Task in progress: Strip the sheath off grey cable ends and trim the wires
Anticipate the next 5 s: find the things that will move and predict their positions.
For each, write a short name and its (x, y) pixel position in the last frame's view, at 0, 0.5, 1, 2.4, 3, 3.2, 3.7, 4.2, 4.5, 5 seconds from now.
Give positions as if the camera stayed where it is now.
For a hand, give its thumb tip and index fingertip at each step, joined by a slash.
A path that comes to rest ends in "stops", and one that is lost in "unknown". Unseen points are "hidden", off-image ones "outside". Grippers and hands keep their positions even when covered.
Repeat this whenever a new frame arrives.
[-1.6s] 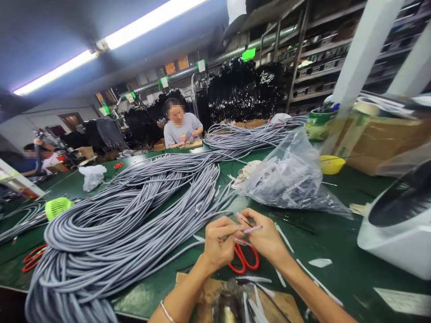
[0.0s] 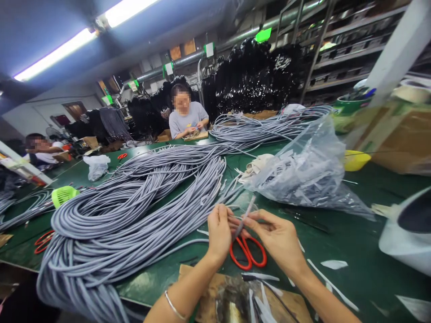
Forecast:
grey cable: (240, 226) (243, 216) (235, 212) (241, 220) (244, 222) (247, 220) (242, 217) (256, 228) (251, 228) (248, 223)
left hand: (226, 201)/(230, 215) (254, 222)/(250, 208) (235, 203)/(234, 212) (234, 208)/(238, 223) (252, 235)/(254, 210) (248, 221)/(254, 215) (247, 216)/(250, 220) (258, 226)/(263, 231) (254, 229)/(260, 233) (249, 227)/(257, 226)
right hand: (239, 219)/(242, 221) (261, 209)/(263, 218) (250, 213)/(257, 223) (248, 216)/(245, 212) (244, 219)/(244, 224) (245, 219)/(244, 224) (284, 205)/(280, 208) (261, 211)/(267, 231) (257, 220)/(276, 242) (259, 219)/(278, 246)

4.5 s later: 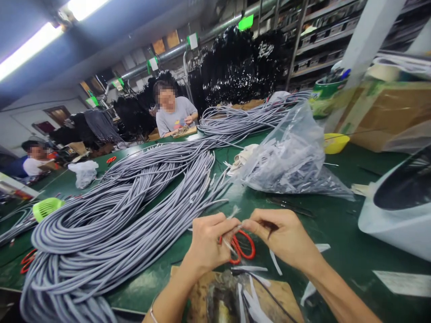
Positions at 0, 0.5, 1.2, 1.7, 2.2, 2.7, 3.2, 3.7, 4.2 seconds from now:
grey cable: (233, 224) (230, 220) (223, 215) (224, 215) (232, 220) (223, 214) (229, 217) (241, 233) (238, 227)
left hand: (236, 225)/(244, 228) (231, 224)/(240, 221) (220, 214)/(230, 217) (223, 216)/(232, 220) (237, 222)/(242, 222) (220, 213)/(228, 220) (225, 218)/(231, 219) (237, 231)/(241, 235) (238, 228)/(241, 232)
right hand: (236, 217)/(257, 236) (237, 216)/(259, 240) (233, 217)/(237, 236) (232, 221)/(245, 250) (244, 211)/(240, 217) (240, 217)/(245, 238) (237, 216)/(249, 243) (258, 200)/(258, 215) (238, 214)/(249, 230)

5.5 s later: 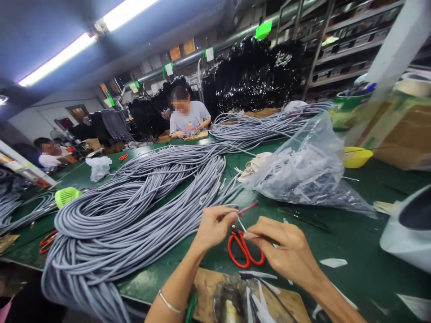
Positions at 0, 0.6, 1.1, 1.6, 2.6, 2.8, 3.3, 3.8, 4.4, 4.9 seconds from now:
red-handled scissors: (244, 248) (244, 248) (233, 244) (254, 228) (271, 223) (271, 227) (269, 224) (267, 224) (272, 224) (266, 225)
grey cable: (238, 214) (231, 212) (212, 200) (215, 212) (230, 220) (241, 220) (239, 217) (233, 216) (237, 218) (237, 217)
left hand: (241, 211)/(245, 220) (229, 204)/(236, 214) (219, 202)/(217, 199) (220, 213)/(223, 228) (242, 217)/(245, 221) (248, 222)/(250, 233) (242, 217)/(245, 212) (234, 207)/(239, 219) (244, 211)/(243, 223) (246, 213)/(240, 219)
right hand: (251, 226)/(250, 239) (242, 214)/(254, 231) (247, 251)/(235, 241) (243, 232)/(246, 229) (247, 222)/(258, 224) (244, 221)/(258, 227) (245, 216)/(256, 222) (241, 217)/(255, 223) (245, 217)/(260, 223) (241, 218)/(257, 223)

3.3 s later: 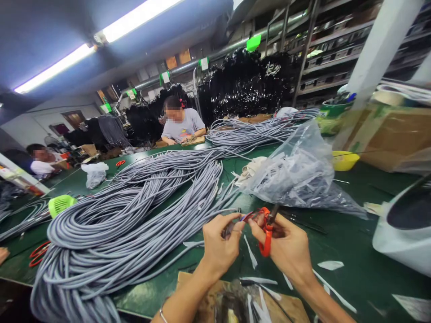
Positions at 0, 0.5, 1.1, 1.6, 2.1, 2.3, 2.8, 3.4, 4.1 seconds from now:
red-handled scissors: (267, 228) (265, 228) (270, 228) (264, 229) (266, 224) (256, 225) (253, 242) (251, 240) (261, 223)
grey cable: (238, 222) (232, 221) (236, 222) (236, 222) (241, 228) (228, 228) (225, 224) (226, 224) (220, 210)
left hand: (241, 222)/(243, 217) (233, 212)/(238, 223) (242, 216)/(242, 228) (244, 217)/(239, 224) (246, 231)/(245, 229) (237, 233)/(232, 239) (227, 228)/(234, 243) (226, 223)/(228, 225) (228, 212)/(228, 212)
right hand: (244, 220)/(254, 227) (240, 222)/(254, 227) (244, 222)/(258, 228) (240, 223)/(256, 227) (243, 222)/(256, 222) (237, 226)/(250, 227) (238, 232)/(245, 243) (237, 231)/(242, 235) (254, 212)/(263, 226)

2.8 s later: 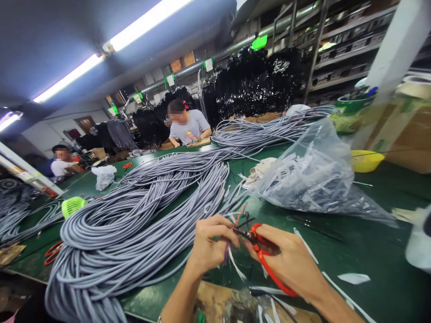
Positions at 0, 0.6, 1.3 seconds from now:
red-handled scissors: (263, 249) (261, 247) (271, 227)
grey cable: (232, 230) (233, 229) (227, 214)
left hand: (234, 234)/(242, 250) (233, 229)/(236, 231) (235, 217)/(235, 216)
right hand: (246, 238)/(254, 250) (245, 237)/(250, 242) (263, 217)/(274, 232)

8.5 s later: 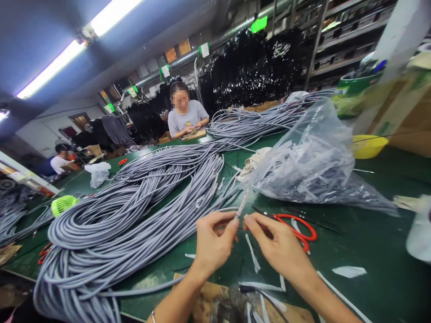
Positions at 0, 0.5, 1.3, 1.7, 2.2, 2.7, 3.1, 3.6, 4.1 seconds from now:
grey cable: (238, 216) (239, 221) (234, 218) (240, 221) (226, 210) (240, 217) (227, 210) (235, 217) (223, 207)
left hand: (240, 218)/(242, 215) (238, 223)/(243, 222) (233, 220)/(237, 219) (237, 223)/(242, 223) (227, 210)/(233, 213) (237, 221)/(242, 222) (227, 210)/(235, 217) (232, 219)/(241, 221) (228, 211)/(236, 222)
right hand: (244, 215)/(245, 234) (245, 224)/(239, 228) (249, 221)/(244, 227) (246, 218)/(244, 235) (241, 223)/(240, 234) (243, 216)/(241, 232) (237, 233)/(233, 239) (245, 217)/(244, 228) (230, 256)/(226, 268)

